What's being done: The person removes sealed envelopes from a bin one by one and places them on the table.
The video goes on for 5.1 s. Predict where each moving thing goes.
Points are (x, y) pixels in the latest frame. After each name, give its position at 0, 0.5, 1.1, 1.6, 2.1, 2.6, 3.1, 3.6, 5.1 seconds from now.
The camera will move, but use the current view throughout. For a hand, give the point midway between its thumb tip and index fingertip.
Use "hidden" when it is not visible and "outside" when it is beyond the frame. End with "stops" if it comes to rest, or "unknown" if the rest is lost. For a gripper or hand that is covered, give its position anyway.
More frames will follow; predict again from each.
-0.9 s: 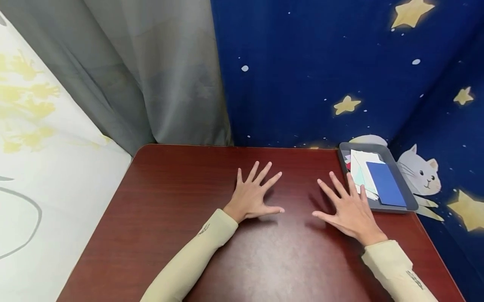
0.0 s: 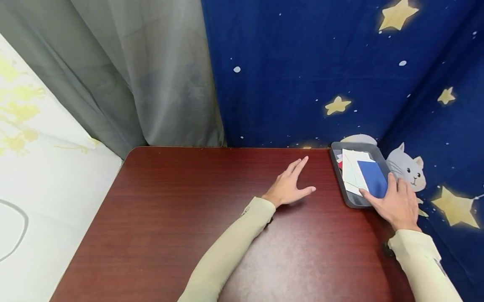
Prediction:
gray plastic tray: (363, 174) (355, 177) (335, 184) (321, 189) (299, 196) (282, 211) (266, 218) (257, 218) (255, 218)
dark blue envelope: (374, 179) (365, 183) (345, 190) (331, 195) (310, 204) (288, 224) (268, 233) (252, 233) (245, 231)
left hand: (308, 172) (319, 176) (309, 189) (292, 195) (268, 197) (250, 197) (240, 195) (235, 191) (211, 202)
right hand: (374, 181) (363, 189) (339, 199) (324, 206) (304, 212) (302, 201) (291, 210) (281, 225) (254, 237)

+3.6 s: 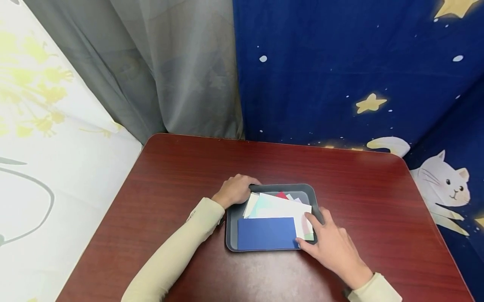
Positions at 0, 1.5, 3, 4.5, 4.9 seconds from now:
dark blue envelope: (267, 233) (261, 232) (263, 222) (295, 187) (307, 179)
left hand: (251, 187) (226, 196) stops
right hand: (297, 227) (268, 236) (266, 231) (291, 197) (303, 187)

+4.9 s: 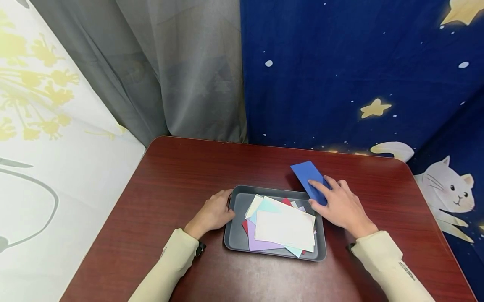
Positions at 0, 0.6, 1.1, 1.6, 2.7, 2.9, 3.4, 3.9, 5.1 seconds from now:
dark blue envelope: (312, 183) (326, 183) (330, 184) stops
right hand: (307, 192) (318, 186) (319, 187) (322, 186) (299, 213) (289, 224) (278, 241) (278, 239) (277, 237)

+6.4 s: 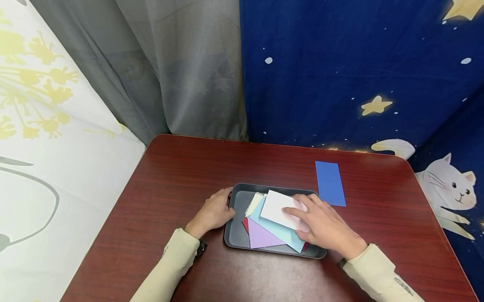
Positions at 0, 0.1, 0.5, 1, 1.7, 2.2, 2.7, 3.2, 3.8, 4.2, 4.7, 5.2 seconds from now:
pale pink envelope: (287, 211) (289, 210) (298, 204) (311, 193) (325, 184) (326, 185) (323, 186) (323, 185) (318, 187) stops
right hand: (287, 221) (289, 219) (297, 212) (309, 202) (322, 192) (323, 192) (320, 194) (321, 194) (316, 195) (316, 195) unknown

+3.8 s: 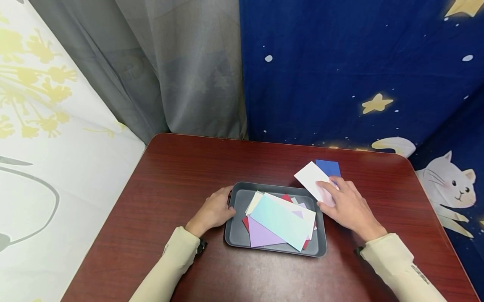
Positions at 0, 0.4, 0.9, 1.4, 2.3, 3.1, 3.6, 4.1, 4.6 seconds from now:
pale pink envelope: (318, 185) (319, 185) (319, 185) (318, 185) (307, 191) (296, 198) (298, 197) (303, 195) (307, 194)

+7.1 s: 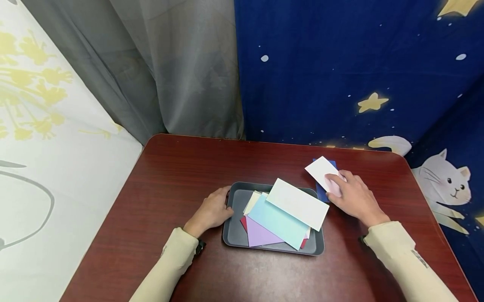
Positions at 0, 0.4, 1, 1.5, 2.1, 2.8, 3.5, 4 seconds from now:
pale pink envelope: (328, 178) (336, 176) (346, 176) (353, 178) (357, 180) stops
right hand: (325, 186) (331, 183) (340, 180) (347, 180) (350, 182) (349, 183) (347, 182) (325, 184)

